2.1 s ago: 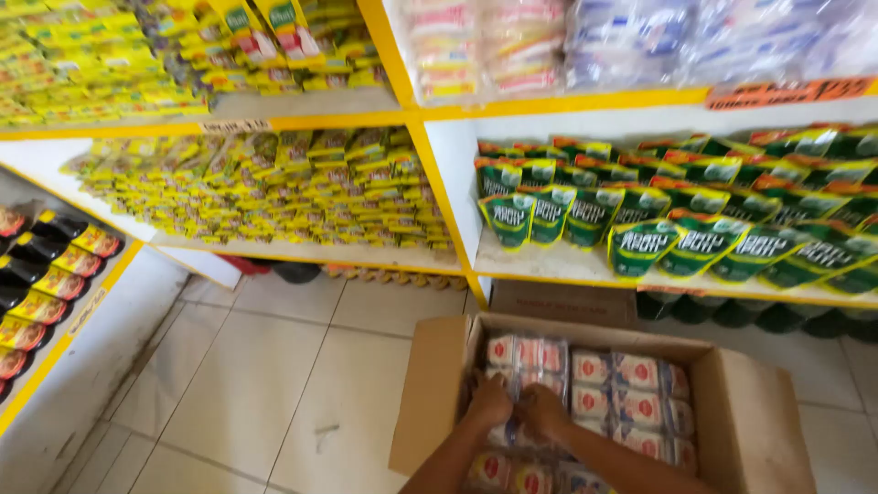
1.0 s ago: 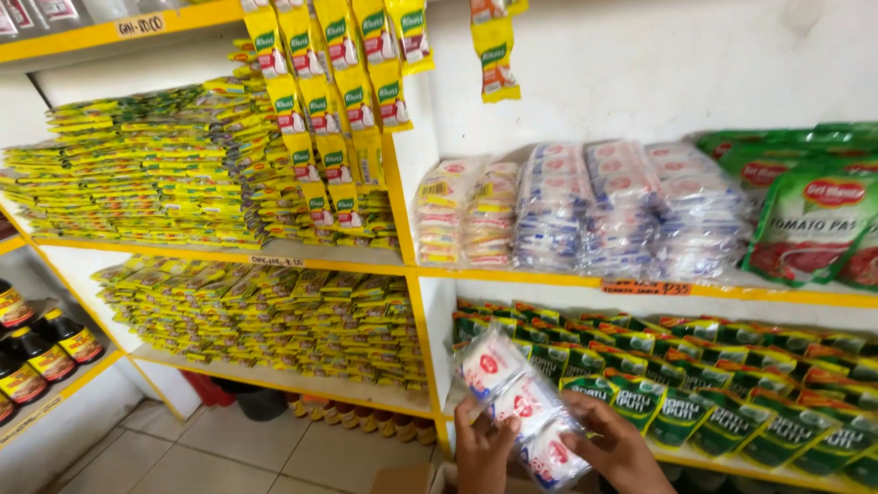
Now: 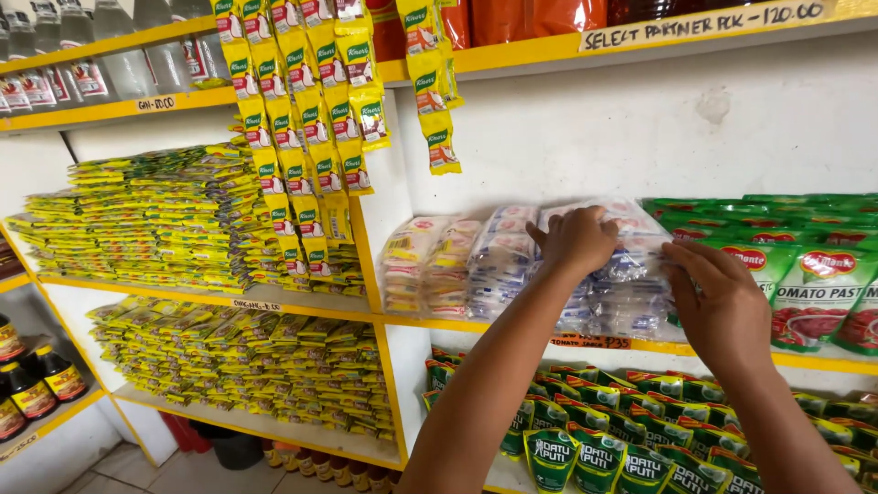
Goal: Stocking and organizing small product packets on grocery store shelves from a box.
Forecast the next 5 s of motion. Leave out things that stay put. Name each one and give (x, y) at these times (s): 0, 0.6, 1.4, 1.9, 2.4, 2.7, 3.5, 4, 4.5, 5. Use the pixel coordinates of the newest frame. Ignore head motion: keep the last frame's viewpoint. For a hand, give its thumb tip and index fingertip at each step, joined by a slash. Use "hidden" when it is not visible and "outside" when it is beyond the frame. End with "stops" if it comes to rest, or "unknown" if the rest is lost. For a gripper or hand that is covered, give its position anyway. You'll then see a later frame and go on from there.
blue-white sachet pack: (624, 226) (616, 214) hidden hidden hidden hidden (593, 232) stops
blue-white sachet pack: hidden hidden outside outside outside outside (517, 279) (542, 233) (541, 223) hidden
left hand: (615, 223)/(601, 210) (607, 218)/(600, 218) outside outside outside outside/(424, 489) (534, 255)/(514, 271) (555, 234)/(543, 231) (546, 227)/(539, 228) (489, 425)/(495, 420)
right hand: (670, 268)/(669, 247) (651, 257)/(646, 231) outside outside outside outside/(465, 487) (585, 350)/(599, 329) (580, 263)/(591, 251) (580, 255)/(590, 251) (522, 466)/(517, 457)

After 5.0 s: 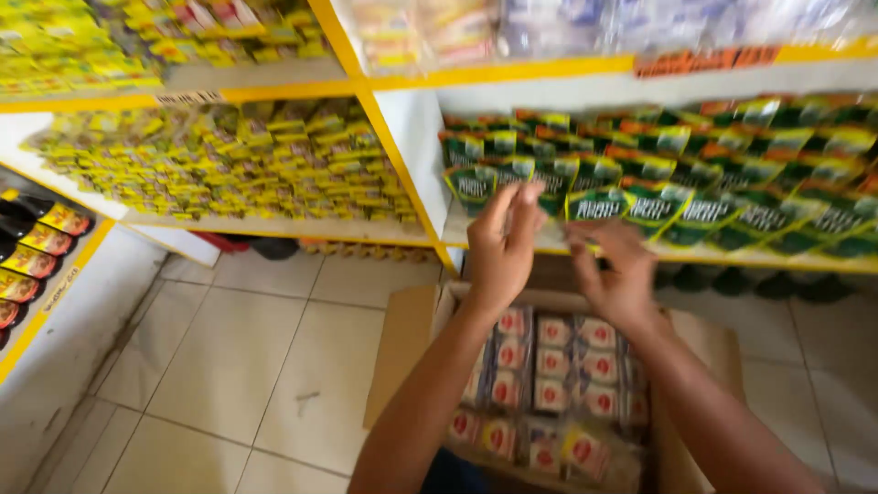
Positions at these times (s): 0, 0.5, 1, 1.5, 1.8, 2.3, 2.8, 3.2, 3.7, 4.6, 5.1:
blue-white sachet pack: (509, 354) (510, 373) (513, 369) (530, 352) (514, 307) (558, 79) outside outside outside hidden hidden
yellow-white sachet pack: (481, 432) (481, 432) (481, 432) hidden hidden hidden hidden hidden hidden (490, 457) (478, 448)
left hand: (535, 199)/(540, 190) (501, 369)/(491, 356) (500, 366)/(493, 349) (521, 360)/(514, 327) (511, 316)/(494, 283) (543, 47)/outside outside outside outside (493, 451)/(500, 435) (491, 451)/(498, 432)
right hand: (576, 239)/(571, 230) (524, 380)/(532, 366) (519, 379)/(517, 370) (551, 356)/(532, 341) (562, 329)/(545, 292) (618, 222)/(658, 138) outside outside outside (525, 441)/(505, 437) (499, 459)/(503, 445)

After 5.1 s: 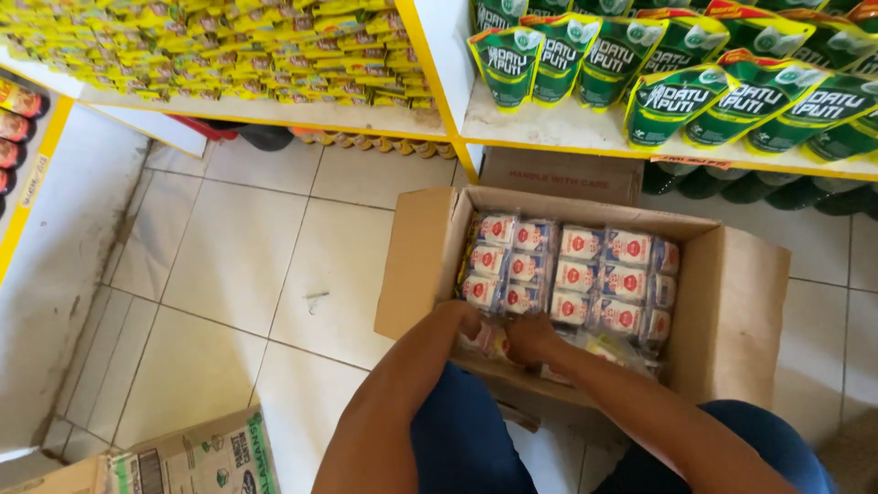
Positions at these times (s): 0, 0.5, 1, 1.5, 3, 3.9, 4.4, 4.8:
yellow-white sachet pack: (490, 339) (492, 342) (536, 275) (499, 204) outside hidden hidden hidden
blue-white sachet pack: hidden hidden hidden hidden hidden hidden (660, 278) (671, 295)
left hand: (505, 347)/(512, 328) (501, 340)/(508, 323) (500, 291)/(498, 273) (490, 228)/(462, 198) outside (600, 250)/(591, 239) (622, 304)/(617, 286) (627, 305)/(619, 285)
right hand: (511, 351)/(516, 337) (515, 360)/(510, 338) (573, 257)/(569, 245) (545, 232)/(551, 210) unknown

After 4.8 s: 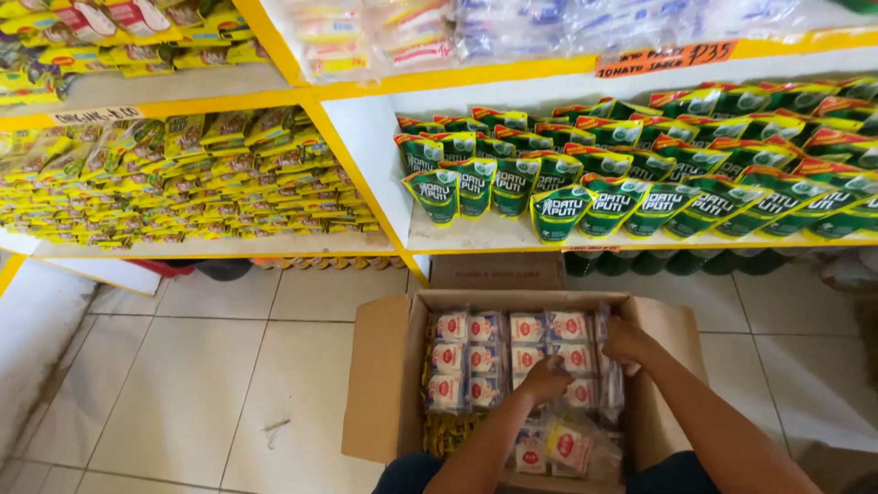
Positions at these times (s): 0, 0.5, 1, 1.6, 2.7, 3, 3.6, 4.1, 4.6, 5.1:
blue-white sachet pack: (608, 360) (572, 329) (559, 230) outside outside stops
blue-white sachet pack: (573, 357) (573, 357) (573, 357) (573, 357) (573, 357) (573, 357) (563, 366) (555, 361) (496, 332) outside
left hand: (573, 375)/(563, 357) (566, 338)/(548, 300) (561, 290)/(519, 216) outside unknown
right hand: (612, 349)/(608, 345) (593, 316)/(585, 285) (607, 269)/(620, 232) outside outside (650, 240)/(647, 220) (575, 366)/(577, 362) (562, 346)/(557, 344) (541, 351)/(522, 306) (683, 179)/(764, 68)

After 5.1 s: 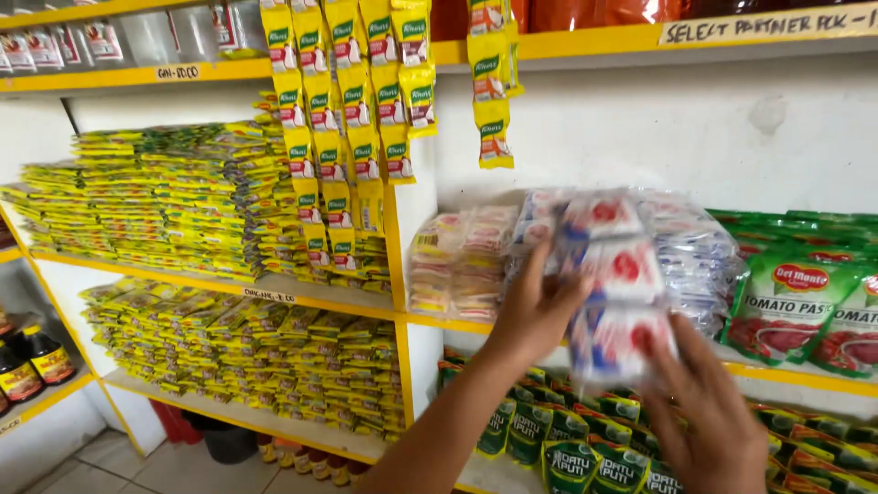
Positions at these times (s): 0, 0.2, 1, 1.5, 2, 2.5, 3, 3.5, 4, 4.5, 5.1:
blue-white sachet pack: (615, 279) (632, 203) (622, 185) (601, 204) stops
blue-white sachet pack: outside outside outside outside outside outside outside outside (538, 370) (542, 212) (537, 193)
left hand: (587, 283)/(572, 244) (612, 192)/(583, 181) (623, 187)/(608, 188) (569, 365)/(571, 355) outside outside outside outside (507, 360)/(505, 345) (537, 200)/(517, 215) (533, 203)/(526, 213)
right hand: (639, 390)/(650, 333) (657, 256)/(665, 218) (647, 224)/(643, 207) (587, 457)/(582, 440) outside outside outside outside (589, 472)/(577, 436) (555, 271)/(542, 241) (560, 235)/(547, 209)

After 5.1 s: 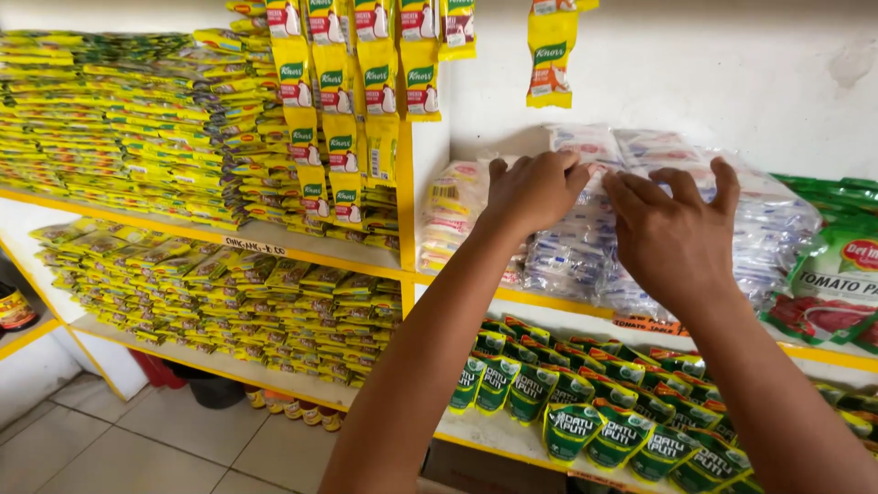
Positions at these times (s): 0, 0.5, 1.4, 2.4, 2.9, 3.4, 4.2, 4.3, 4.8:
blue-white sachet pack: hidden hidden outside outside outside (843, 259) (800, 169) (799, 170) (816, 174)
left hand: (591, 171)/(575, 182) (520, 340)/(512, 318) outside outside outside/(503, 460) (839, 260)/(763, 193) (784, 152)/(748, 147) (775, 149)/(742, 145) (806, 127)/(771, 132)
right hand: (624, 212)/(611, 180) (558, 409)/(550, 383) outside outside outside (806, 396)/outside (853, 215)/(854, 179) (850, 217)/(846, 185) outside

